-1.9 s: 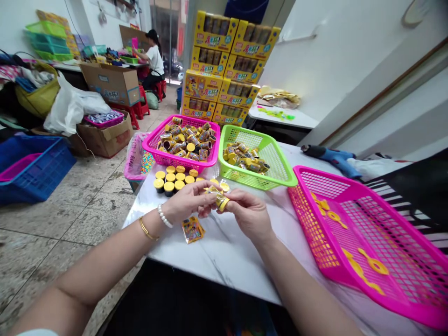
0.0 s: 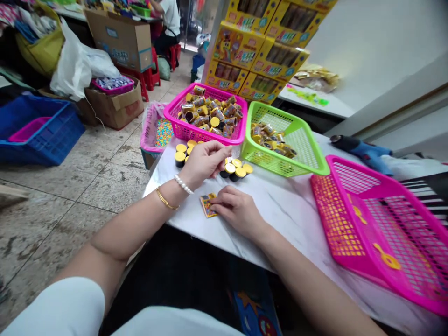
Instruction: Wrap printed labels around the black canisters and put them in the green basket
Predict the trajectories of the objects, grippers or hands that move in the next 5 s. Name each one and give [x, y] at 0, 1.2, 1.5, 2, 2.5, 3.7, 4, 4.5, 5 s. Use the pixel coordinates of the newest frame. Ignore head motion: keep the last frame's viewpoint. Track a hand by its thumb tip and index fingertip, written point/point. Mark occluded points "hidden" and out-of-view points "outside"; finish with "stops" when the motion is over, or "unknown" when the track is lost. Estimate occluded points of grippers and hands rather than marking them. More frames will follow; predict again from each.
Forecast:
printed yellow label sleeve: [209, 203] [249, 178] [249, 170] [245, 174] [240, 169] [245, 169] [256, 165] [240, 171] [242, 169]
black canister with yellow cap: [247, 171] [247, 171] [247, 171] [249, 167] [272, 165] [259, 172] [268, 169] [243, 173] [244, 171]
left hand: [237, 141]/[226, 155] [256, 175]/[247, 179] [256, 171]/[241, 173] [252, 169]/[239, 172] [238, 164]/[233, 165] [244, 163]/[236, 167] [249, 157]/[239, 155] [258, 179]/[250, 169] [252, 172]/[246, 163]
right hand: [210, 204]/[209, 206] [255, 179]/[250, 179] [252, 175]/[247, 180] [253, 175]/[249, 155] [278, 169]/[271, 157] [259, 171]/[259, 167] [262, 173]/[269, 165] [247, 182]/[252, 173] [249, 179]/[253, 169]

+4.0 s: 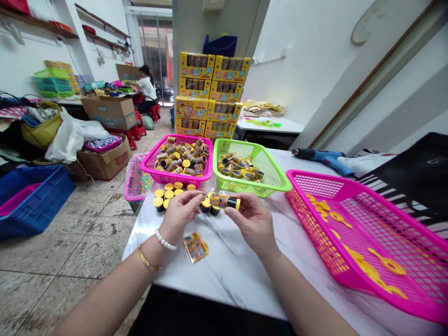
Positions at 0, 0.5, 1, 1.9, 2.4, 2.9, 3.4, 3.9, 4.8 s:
printed yellow label sleeve: [218, 201] [206, 209] [208, 207] [207, 205] [213, 217] [209, 215] hidden hidden hidden
black canister with yellow cap: [230, 203] [210, 210] [212, 208] [210, 207] [214, 218] [212, 216] hidden hidden hidden
printed yellow label sleeve: [195, 247] [195, 247] [195, 247] [195, 247] [195, 247] [195, 247] [191, 245] [213, 200] [218, 205]
left hand: [208, 196]/[206, 194] [219, 215]/[217, 205] [215, 209]/[213, 199] [214, 204]/[212, 205] [212, 202]/[210, 216] [208, 197]/[212, 216] [195, 185]/[191, 196] [210, 200]/[204, 206] [215, 207]/[215, 209]
right hand: [224, 208]/[230, 198] [216, 218]/[217, 209] [216, 215]/[219, 205] [220, 214]/[216, 203] [220, 222]/[219, 210] [217, 221]/[219, 214] [188, 246]/[189, 249] [214, 203]/[214, 206] [226, 200]/[220, 207]

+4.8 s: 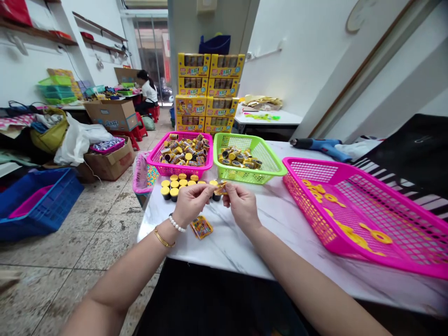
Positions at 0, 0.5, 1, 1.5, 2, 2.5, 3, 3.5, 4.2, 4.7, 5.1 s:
printed yellow label sleeve: [219, 189] [213, 190] [213, 193] [207, 188] [207, 187] [208, 187] [208, 189] [211, 188] [209, 193] [215, 199] [213, 199]
black canister with yellow cap: hidden hidden [219, 192] [220, 187] [220, 189] [221, 189] [220, 190] [221, 190] [211, 194] [217, 201] [214, 201]
left hand: [216, 187]/[217, 193] [213, 189]/[208, 189] [211, 190]/[210, 190] [205, 186]/[203, 186] [202, 183]/[201, 186] [203, 184]/[202, 185] [208, 185]/[205, 187] [209, 183]/[202, 177] [215, 190]/[213, 190] [213, 190]/[214, 197] [214, 185]/[212, 201]
right hand: [226, 183]/[221, 192] [210, 195]/[212, 200] [214, 195]/[221, 193] [225, 188]/[223, 183] [218, 193]/[222, 186] [224, 187]/[225, 185] [217, 193]/[223, 187] [218, 196]/[223, 185] [216, 199]/[217, 192] [220, 200]/[222, 195] [217, 206]/[217, 199]

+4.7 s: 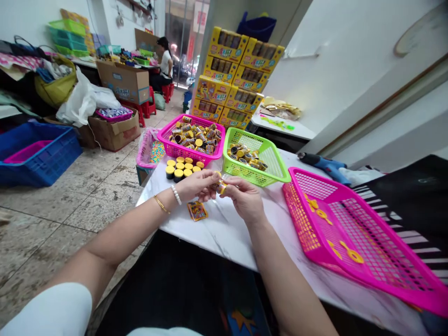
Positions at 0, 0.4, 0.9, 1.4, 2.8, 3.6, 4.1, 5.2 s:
printed yellow label sleeve: [197, 210] [197, 210] [197, 210] [219, 181] [217, 178] [211, 170] stops
black canister with yellow cap: hidden hidden hidden hidden hidden [220, 181] [230, 176] [223, 175]
left hand: [222, 176]/[218, 184] [223, 171]/[216, 187] [207, 154]/[204, 167] [215, 164]/[208, 175] [220, 173]/[214, 177] [210, 168]/[209, 168] stops
right hand: [225, 188]/[227, 184] [221, 192]/[222, 186] [213, 187]/[211, 184] [225, 182]/[223, 182] [232, 169]/[224, 180] [227, 191]/[216, 177] [224, 180]/[220, 172] [221, 176]/[225, 172]

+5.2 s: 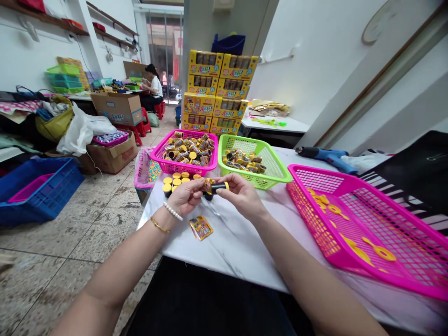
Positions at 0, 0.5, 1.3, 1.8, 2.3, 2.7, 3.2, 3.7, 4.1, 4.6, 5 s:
printed yellow label sleeve: [206, 185] [209, 187] [214, 187] [214, 185] [212, 186] [222, 182] [210, 188] [212, 188] [210, 186] [209, 187] [210, 193]
black canister with yellow cap: [220, 188] [223, 188] [225, 185] [227, 184] [225, 185] [234, 180] [219, 187] [215, 188] [212, 186] [212, 187] [212, 193]
left hand: [207, 180]/[205, 182] [209, 182]/[207, 185] [213, 183]/[211, 186] [210, 185]/[208, 185] [212, 184]/[210, 184] [211, 181]/[208, 176] [220, 197]/[217, 183] [217, 185]/[211, 187] [220, 196]/[215, 182] [217, 186]/[212, 185] [213, 180]/[210, 194]
right hand: [217, 189]/[222, 184] [219, 187]/[225, 185] [225, 179]/[228, 181] [232, 175]/[228, 181] [226, 180]/[228, 183] [231, 179]/[236, 174] [221, 186]/[219, 177] [221, 191]/[217, 186] [216, 193]/[216, 183] [214, 191]/[215, 185] [216, 195]/[217, 190]

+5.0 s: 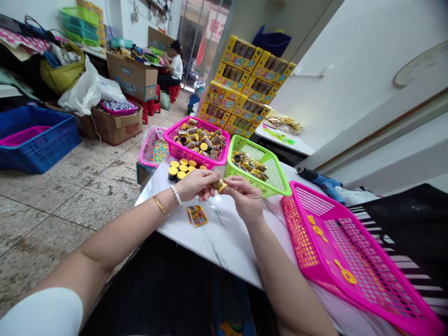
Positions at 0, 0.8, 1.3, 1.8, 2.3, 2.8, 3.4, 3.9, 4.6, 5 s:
printed yellow label sleeve: [197, 216] [197, 216] [200, 215] [215, 191] [211, 195] [202, 198] [202, 203] [196, 192] [199, 192] [204, 194]
black canister with yellow cap: hidden [215, 185] [228, 191] [231, 203] [224, 204] [217, 205] [216, 208] [219, 191] [213, 195] [213, 197]
left hand: [227, 173]/[217, 186] [223, 176]/[214, 181] [200, 206]/[197, 209] [210, 189]/[207, 186] [209, 194]/[203, 198] [205, 198]/[196, 197] [208, 200]/[198, 200] [197, 190]/[195, 190] [198, 188]/[197, 191] [198, 188]/[194, 184]
right hand: [224, 188]/[226, 184] [210, 188]/[214, 184] [227, 189]/[225, 184] [219, 189]/[216, 196] [220, 189]/[213, 201] [202, 201]/[201, 205] [209, 200]/[205, 193] [222, 189]/[215, 184] [209, 199]/[213, 191] [208, 206]/[216, 192]

